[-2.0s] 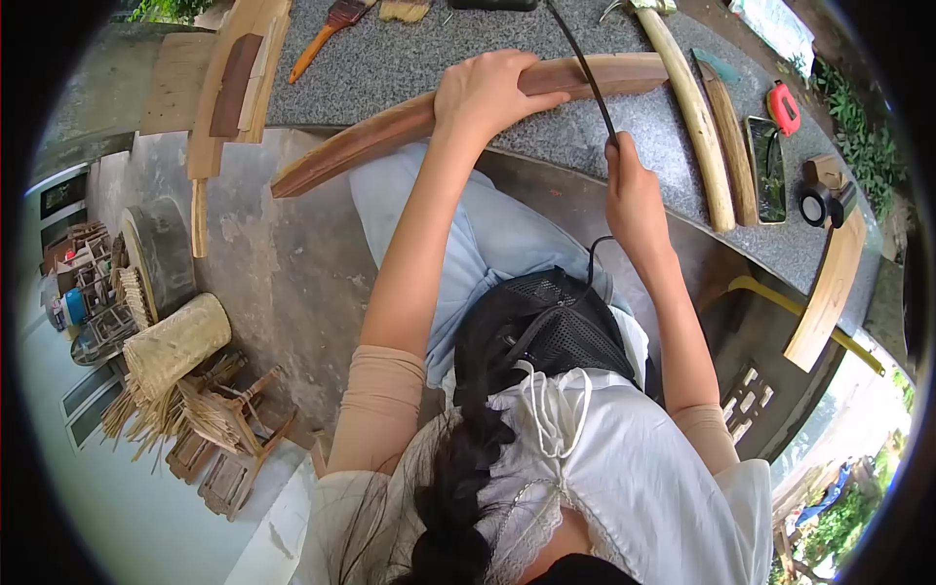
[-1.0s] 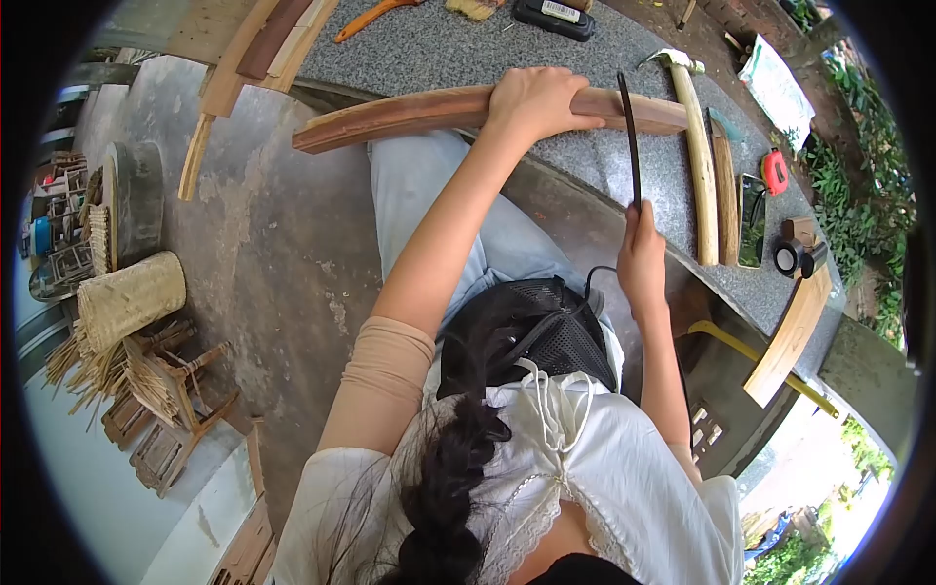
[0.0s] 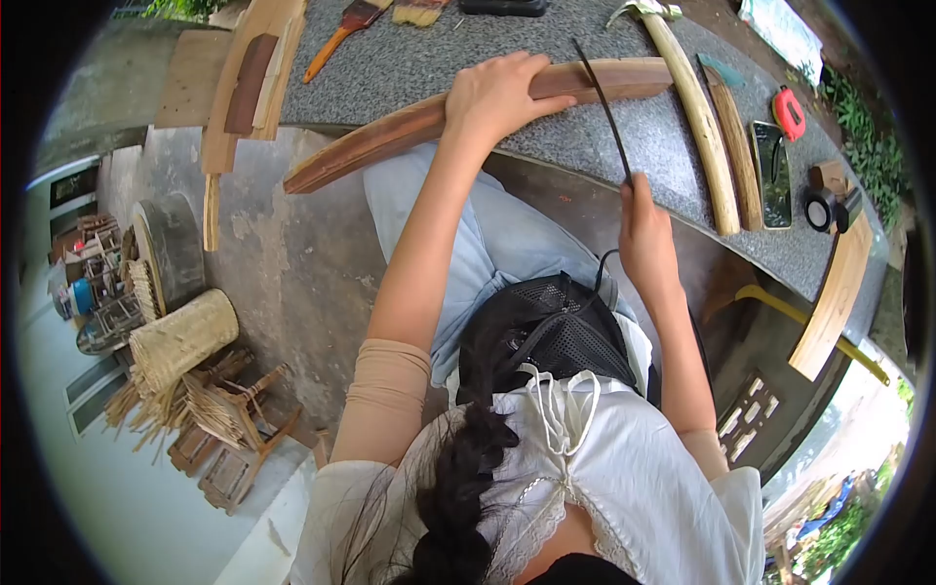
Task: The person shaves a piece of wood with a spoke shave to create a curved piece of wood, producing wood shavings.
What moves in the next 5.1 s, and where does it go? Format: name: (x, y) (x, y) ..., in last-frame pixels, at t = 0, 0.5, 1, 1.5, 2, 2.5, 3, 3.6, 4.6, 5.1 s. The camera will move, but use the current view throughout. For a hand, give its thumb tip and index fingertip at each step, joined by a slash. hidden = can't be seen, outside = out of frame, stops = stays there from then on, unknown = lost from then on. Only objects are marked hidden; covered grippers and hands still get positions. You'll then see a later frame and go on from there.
black hacksaw blade: (626, 167) (614, 131) (609, 120) (619, 145) (628, 172) (634, 180) (627, 158) (619, 133) (636, 173) (634, 178)
right hand: (623, 193)/(629, 183) (615, 159)/(616, 155) (609, 144)/(612, 141) (615, 171)/(620, 170) (624, 195)/(626, 191) (632, 207)/(634, 204) (622, 181)/(626, 181) (614, 155)/(621, 159) (634, 197)/(638, 195) (628, 203)/(632, 198)

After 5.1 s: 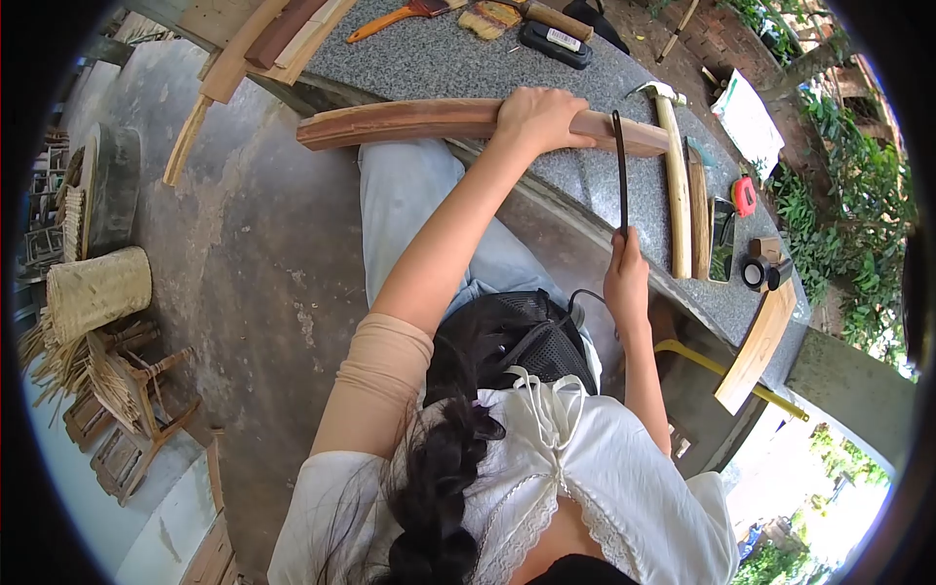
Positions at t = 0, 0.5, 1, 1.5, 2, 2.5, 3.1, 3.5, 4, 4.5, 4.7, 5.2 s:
black hacksaw blade: (624, 218) (624, 207) (623, 182) (624, 171) (624, 176) (627, 192) (622, 188) (616, 192) (611, 176) (612, 153) (615, 194) (617, 195)
long reddish-brown wood piece: (494, 118) (494, 119) (491, 116) (489, 115) (490, 114) (489, 115) (518, 114) (544, 113) (545, 116) (537, 116) (534, 117) (526, 116)
right hand: (618, 236)/(617, 234) (619, 225)/(618, 224) (620, 200)/(618, 201) (620, 187)/(616, 190) (620, 194)/(621, 195) (622, 211)/(622, 212) (620, 212)/(620, 207) (622, 228)/(620, 211) (617, 215)/(617, 193) (616, 196)/(616, 174) (618, 232)/(621, 210) (618, 234)/(623, 212)

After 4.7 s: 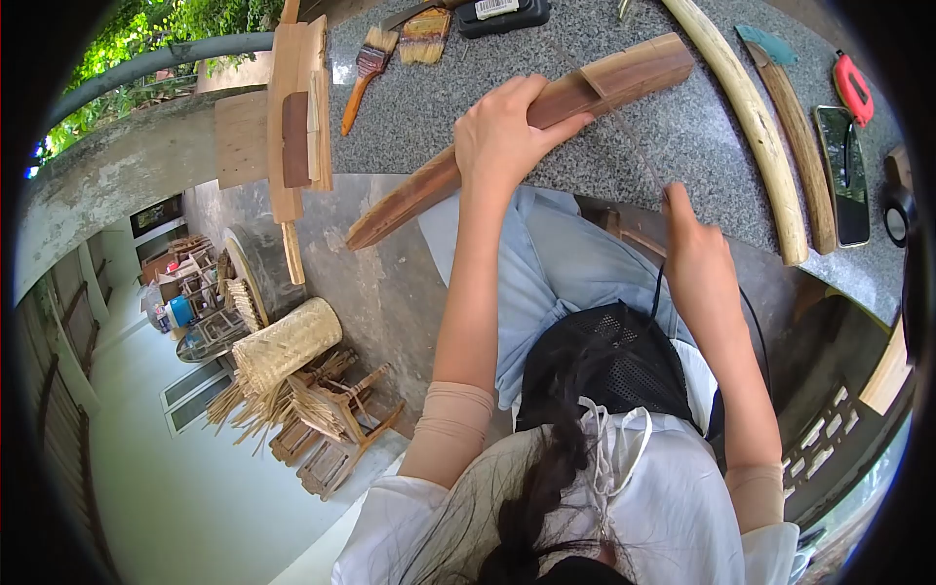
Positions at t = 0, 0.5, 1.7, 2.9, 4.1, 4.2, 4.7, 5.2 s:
black hacksaw blade: (657, 175) (659, 177) (657, 179) (668, 196) (659, 190) (670, 201) stops
long reddish-brown wood piece: (503, 136) (495, 141) (492, 145) stops
right hand: (676, 230)/(670, 196) (676, 233)/(674, 200) (659, 210)/(661, 199) (663, 213)/(667, 204) (662, 220)/(667, 208) (669, 228)/(673, 216) (675, 228)/(681, 212) (675, 229)/(679, 220)

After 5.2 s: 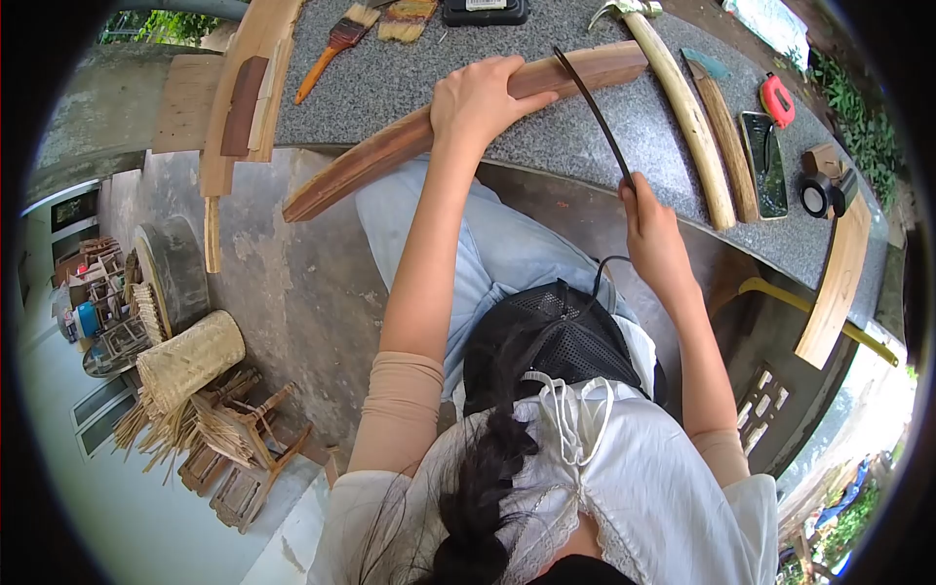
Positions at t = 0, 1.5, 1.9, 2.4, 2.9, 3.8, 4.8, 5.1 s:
black hacksaw blade: (624, 170) (599, 139) (603, 151) (599, 140) (617, 170) (814, 176) (736, 166) (617, 141)
left hand: (559, 103)/(518, 74) (554, 109)/(516, 79) (553, 113)/(518, 78) (555, 113)/(518, 77) (554, 113)/(519, 76) (562, 132)/(529, 96) (564, 131)/(527, 97) (555, 107)/(513, 79)
right hand: (627, 192)/(628, 188) (597, 161)/(602, 156) (601, 174)/(604, 170) (598, 163)/(601, 159) (617, 194)/(619, 190) (799, 204)/(800, 201) (727, 188)/(726, 180) (615, 164)/(622, 164)

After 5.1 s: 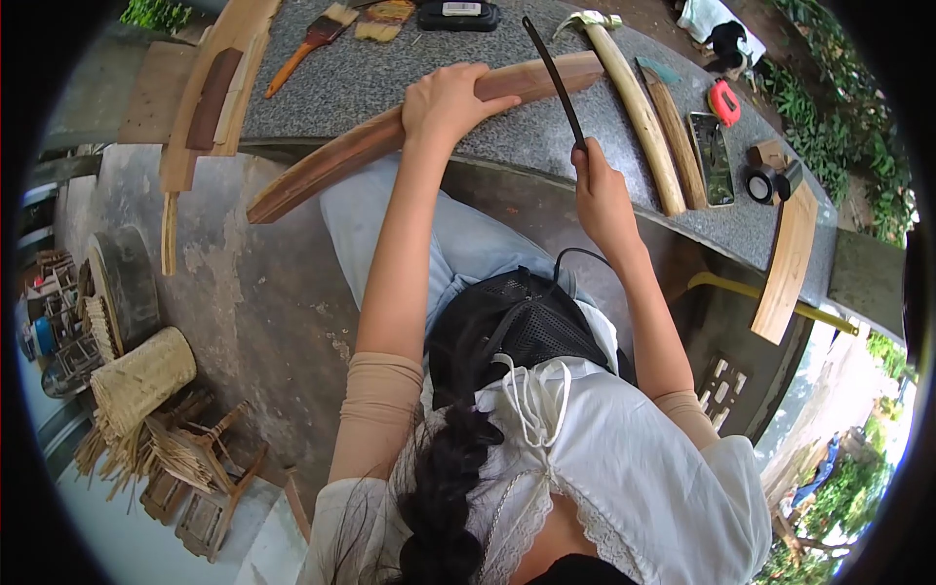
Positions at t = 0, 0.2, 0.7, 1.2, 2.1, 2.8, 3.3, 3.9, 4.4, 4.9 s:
black hacksaw blade: (578, 135) (565, 130) (576, 144) (575, 144) (570, 152) (547, 109) (558, 138) (563, 152) (552, 130) (556, 128)
right hand: (576, 155)/(581, 156) (564, 150)/(570, 149) (577, 166)/(581, 158) (578, 168)/(580, 161) (573, 176)/(575, 175) (554, 136)/(550, 130) (559, 158)/(559, 155) (562, 172)/(564, 171) (554, 151)/(556, 152) (557, 150)/(560, 148)

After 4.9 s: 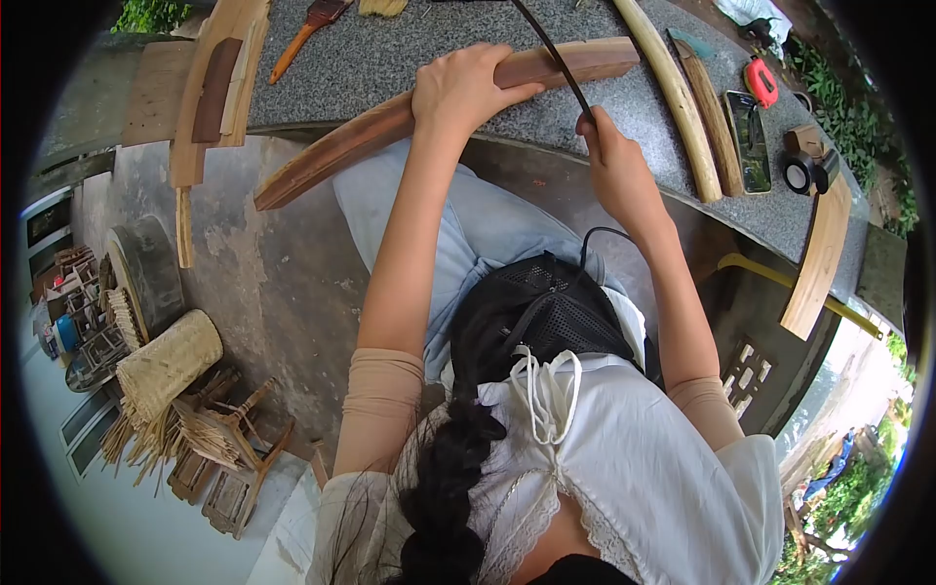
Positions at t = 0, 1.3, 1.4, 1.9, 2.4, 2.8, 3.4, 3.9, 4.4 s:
black hacksaw blade: (584, 105) (586, 122) (599, 153) (591, 155) (601, 141) (600, 152) (588, 131) (588, 120) (594, 136)
right hand: (586, 130)/(588, 126) (583, 141)/(585, 143) (596, 173)/(600, 172) (589, 180)/(587, 173) (606, 164)/(619, 172) (604, 180)/(612, 165) (597, 168)/(593, 113) (603, 155)/(591, 102) (605, 173)/(600, 126)

